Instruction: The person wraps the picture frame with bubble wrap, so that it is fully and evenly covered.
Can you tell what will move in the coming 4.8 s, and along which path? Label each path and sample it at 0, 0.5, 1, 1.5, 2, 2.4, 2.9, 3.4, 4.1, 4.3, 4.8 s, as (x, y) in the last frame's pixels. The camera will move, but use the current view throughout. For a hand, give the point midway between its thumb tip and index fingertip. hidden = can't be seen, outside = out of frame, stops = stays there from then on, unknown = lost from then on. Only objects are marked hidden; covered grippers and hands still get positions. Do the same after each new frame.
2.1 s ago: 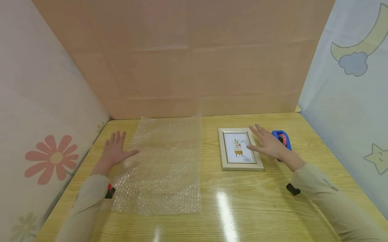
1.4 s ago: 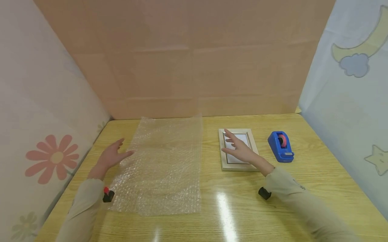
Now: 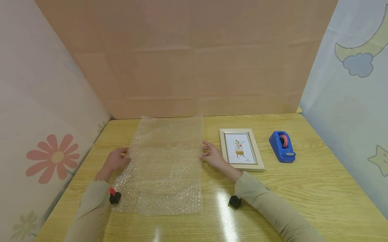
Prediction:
left hand: (129, 154) (131, 149) (131, 150) (123, 168) (124, 169) (124, 162) (116, 172) (115, 166) (120, 159) (134, 152) (199, 157)
right hand: (204, 151) (206, 154) (208, 152) (210, 144) (212, 149) (214, 151) (215, 146) (213, 153) (216, 144) (223, 140) (248, 132)

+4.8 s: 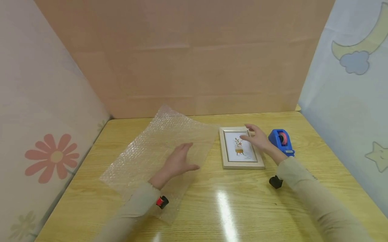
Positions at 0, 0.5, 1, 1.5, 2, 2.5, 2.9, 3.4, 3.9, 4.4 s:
light wooden picture frame: (241, 147) (241, 147) (240, 147) (242, 147) (241, 148) (240, 142) (227, 138) (204, 140) (182, 142) (170, 146)
left hand: (198, 156) (225, 161) (231, 166) (233, 167) (231, 162) (232, 159) (216, 154) (192, 157) (168, 158) (155, 160)
right hand: (247, 131) (254, 129) (253, 129) (257, 130) (260, 130) (259, 128) (247, 132) (225, 138) (203, 143) (189, 146)

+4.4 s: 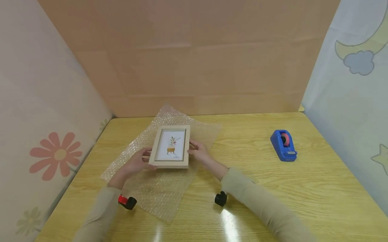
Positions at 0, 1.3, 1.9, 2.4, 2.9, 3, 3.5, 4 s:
clear bubble wrap sheet: (165, 159) (165, 159) (165, 159) (165, 159) (166, 157) (168, 157) (173, 158) (174, 157)
left hand: (156, 159) (147, 164) (147, 164) (147, 164) (150, 165) (151, 166) (157, 167) (159, 167)
right hand: (190, 146) (183, 159) (181, 158) (182, 158) (185, 158) (187, 158) (188, 186) (191, 201)

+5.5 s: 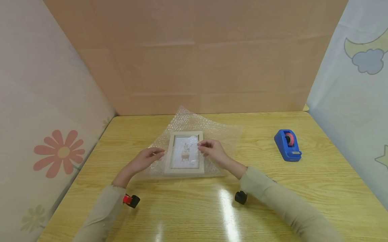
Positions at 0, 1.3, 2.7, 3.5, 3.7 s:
light wooden picture frame: (186, 153) (185, 153) (190, 159) stops
left hand: (165, 154) (167, 161) (174, 166) stops
right hand: (201, 148) (205, 149) (210, 126) (211, 122) (210, 121)

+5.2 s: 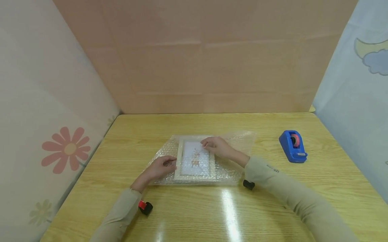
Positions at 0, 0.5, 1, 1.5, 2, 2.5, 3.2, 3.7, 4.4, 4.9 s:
clear bubble wrap sheet: (196, 159) (197, 159) (197, 159) (197, 159) (197, 159) (197, 159) (198, 159) (209, 159) stops
left hand: (179, 165) (179, 165) (179, 165) (178, 165) (146, 164) (139, 180) (149, 162) (192, 163) (205, 172) (208, 174)
right hand: (206, 148) (205, 152) (208, 157) (210, 158) unknown

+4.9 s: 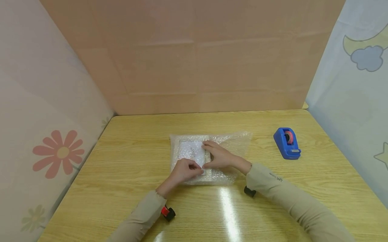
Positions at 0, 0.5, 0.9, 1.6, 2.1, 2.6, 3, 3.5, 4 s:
left hand: (204, 173) (204, 175) (205, 177) (203, 174) (175, 144) (180, 144) (186, 145) (188, 149) (189, 159)

